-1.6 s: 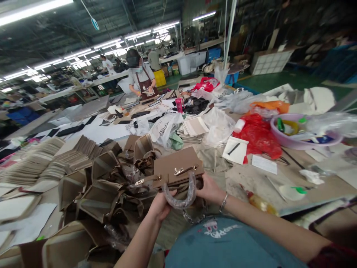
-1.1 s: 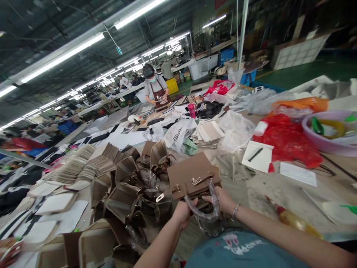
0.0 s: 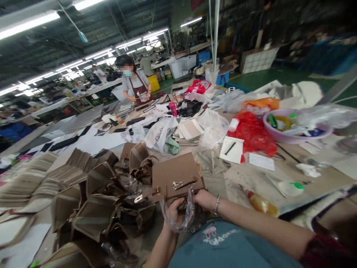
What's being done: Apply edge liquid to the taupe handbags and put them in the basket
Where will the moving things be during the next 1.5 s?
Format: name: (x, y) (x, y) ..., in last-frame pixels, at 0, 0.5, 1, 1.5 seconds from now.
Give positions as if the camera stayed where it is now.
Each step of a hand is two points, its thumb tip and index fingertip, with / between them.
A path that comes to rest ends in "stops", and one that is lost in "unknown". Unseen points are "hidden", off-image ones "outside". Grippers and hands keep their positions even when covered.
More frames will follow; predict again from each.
left hand: (185, 197)/(181, 190) (184, 197)/(179, 189) (183, 200)/(179, 191) (191, 204)/(189, 199)
right hand: (187, 202)/(184, 198) (192, 196)/(196, 176) (195, 201)/(190, 194) (197, 204)/(191, 192)

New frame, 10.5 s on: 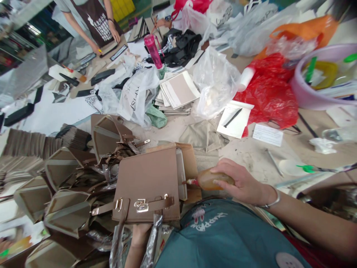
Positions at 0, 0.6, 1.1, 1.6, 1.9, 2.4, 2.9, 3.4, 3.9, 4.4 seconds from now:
taupe handbag: hidden (145, 185) (140, 190) (133, 196) (135, 187) (144, 164) (145, 163) (145, 162) (146, 160) (145, 155)
squeeze bottle of amber liquid: (212, 179) (209, 159) (210, 158) (203, 173) (202, 174) (204, 174) (203, 168) (202, 168) (203, 168) (203, 158)
right hand: (218, 181)/(211, 174) (212, 160)/(210, 154) (212, 156)/(210, 151) (205, 169)/(202, 164) (203, 171)/(201, 166) (208, 177)/(203, 171) (210, 173)/(204, 169) (206, 169)/(203, 163) (208, 172)/(203, 167) (208, 164)/(203, 160)

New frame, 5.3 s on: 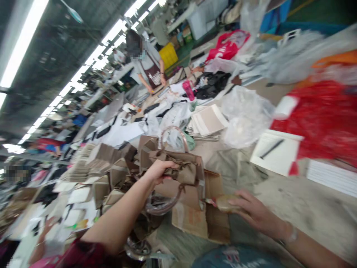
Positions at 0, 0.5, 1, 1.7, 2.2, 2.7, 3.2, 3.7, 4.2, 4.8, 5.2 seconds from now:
taupe handbag: (176, 177) (182, 184) (178, 178) (181, 177) (181, 176) (181, 177) (181, 177) (181, 183) stops
squeeze bottle of amber liquid: (229, 203) (232, 193) (236, 180) (234, 176) (235, 174) (233, 180) (232, 170) (231, 182) (233, 185) (235, 183) (233, 196)

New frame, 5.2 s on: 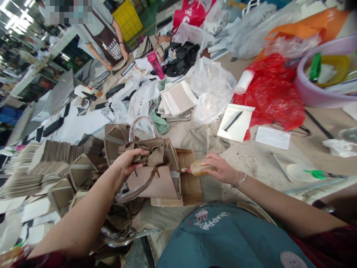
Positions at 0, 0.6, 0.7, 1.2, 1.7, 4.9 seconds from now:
taupe handbag: (151, 170) (151, 171) (151, 171) (151, 172) (151, 172) (162, 172)
squeeze bottle of amber liquid: (201, 168) (199, 170) (199, 166) (200, 175) (200, 174) (241, 212)
left hand: (147, 153)/(148, 152) (147, 153)/(148, 152) (147, 153)/(147, 152) (147, 154)/(147, 153) (147, 154)/(147, 153) (180, 206)/(186, 201)
right hand: (205, 170)/(201, 164) (204, 172)/(200, 166) (204, 169)/(201, 163) (204, 174)/(201, 169) (205, 177)/(201, 171) (171, 194)/(173, 196)

